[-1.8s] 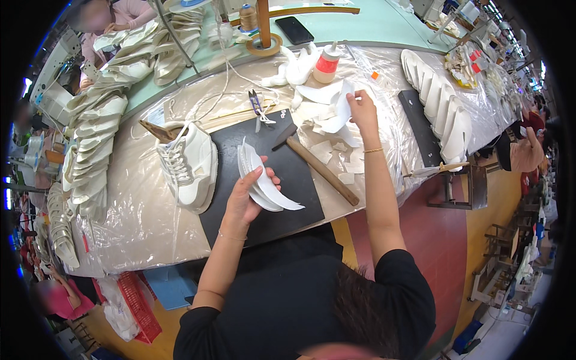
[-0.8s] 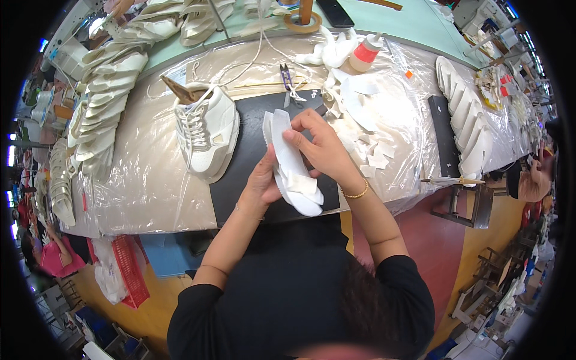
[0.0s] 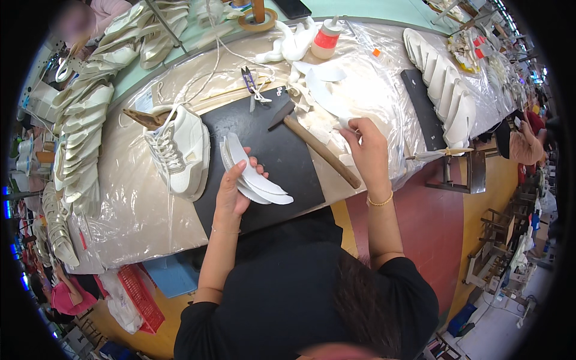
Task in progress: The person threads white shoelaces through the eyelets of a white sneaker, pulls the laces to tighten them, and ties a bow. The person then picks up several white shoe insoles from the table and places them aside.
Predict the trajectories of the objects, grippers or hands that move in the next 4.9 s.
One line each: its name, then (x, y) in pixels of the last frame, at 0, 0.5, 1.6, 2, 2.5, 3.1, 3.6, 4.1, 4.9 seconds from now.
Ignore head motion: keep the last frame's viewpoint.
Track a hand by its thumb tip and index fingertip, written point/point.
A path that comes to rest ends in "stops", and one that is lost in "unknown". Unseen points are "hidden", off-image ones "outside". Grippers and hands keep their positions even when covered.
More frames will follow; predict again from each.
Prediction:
stack of curved white shoe inserts: (250, 178) (256, 183) (274, 184) (255, 186) (244, 190) (279, 187) (270, 184) (263, 170) (264, 172)
curved white shoe insert: (250, 172) (258, 177) (277, 181) (257, 181) (247, 186) hidden hidden hidden hidden
curved white shoe insert: (326, 97) (325, 94) (299, 109) (286, 124) (255, 122) (312, 143) (293, 126) (340, 106) hidden
left hand: (243, 163)/(248, 149) (247, 166)/(256, 153) (276, 164)/(287, 146) (243, 159)/(274, 162) (223, 164)/(264, 167) (294, 185)/(291, 167) (282, 168)/(284, 156) (259, 159)/(273, 146) (259, 164)/(271, 148)
right hand: (337, 136)/(347, 130) (341, 110)/(353, 111) (305, 139)/(309, 123) (327, 137)/(328, 132) (322, 144)/(326, 125) (309, 149)/(307, 136) (358, 123)/(352, 101) (342, 105)/(342, 91) (350, 73)/(352, 64)

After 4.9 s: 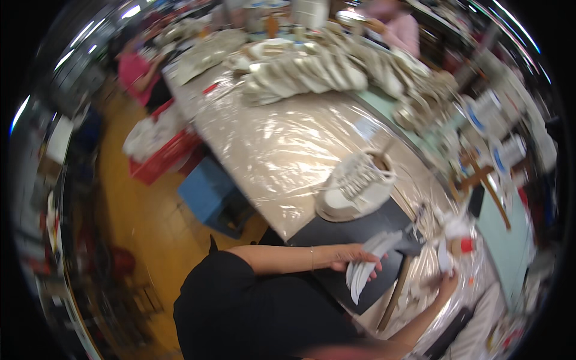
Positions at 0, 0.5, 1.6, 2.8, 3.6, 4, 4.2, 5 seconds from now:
stack of curved white shoe inserts: (366, 261) (372, 264) (369, 282) outside hidden hidden hidden hidden
curved white shoe insert: (445, 257) (459, 294) hidden hidden hidden hidden hidden hidden
left hand: (376, 257)/(383, 257) (384, 259)/(386, 260) (373, 288)/(394, 260) (384, 305)/(406, 292) (379, 295)/(395, 286) (377, 299)/(393, 295) (379, 295)/(392, 290) (369, 286)/(382, 281)
right hand: (446, 272)/(453, 268) (462, 304)/(461, 299) (371, 289)/(365, 275) outside outside outside outside (392, 277)/(408, 269)

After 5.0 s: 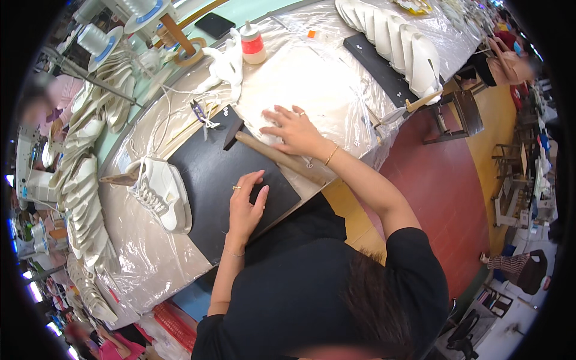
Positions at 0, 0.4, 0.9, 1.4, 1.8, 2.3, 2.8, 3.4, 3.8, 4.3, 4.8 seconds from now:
pile of small white scraps: (292, 133) (321, 153) (332, 142) (343, 201) (321, 185) hidden hidden hidden hidden hidden hidden
bunch of white foam collar pads: (223, 65) (223, 65) (223, 65) (223, 65) (223, 65) (223, 65) (222, 69) (225, 60) (199, 62) (191, 101) (205, 112)
single white foam collar pad: hidden hidden hidden hidden hidden hidden hidden hidden (236, 60) (238, 61) (214, 93)
left hand: (265, 188)/(262, 172) (266, 191)/(263, 177) (266, 198)/(264, 185) (259, 200)/(261, 192) (254, 197)/(256, 190) (258, 201)/(261, 193) (226, 87)/(197, 78) (236, 75)/(205, 61) (207, 59)/(206, 61) (198, 101)/(189, 93) (209, 117)/(197, 115)
right hand: (272, 146)/(265, 127) (310, 168)/(313, 155) (323, 129)/(322, 120) (347, 186)/(336, 199) (322, 178)/(320, 179) (294, 145)/(288, 147) (314, 205)/(321, 203) (319, 200)/(326, 196) (327, 201)/(327, 191) (244, 86)/(253, 78) (246, 121)/(242, 108)

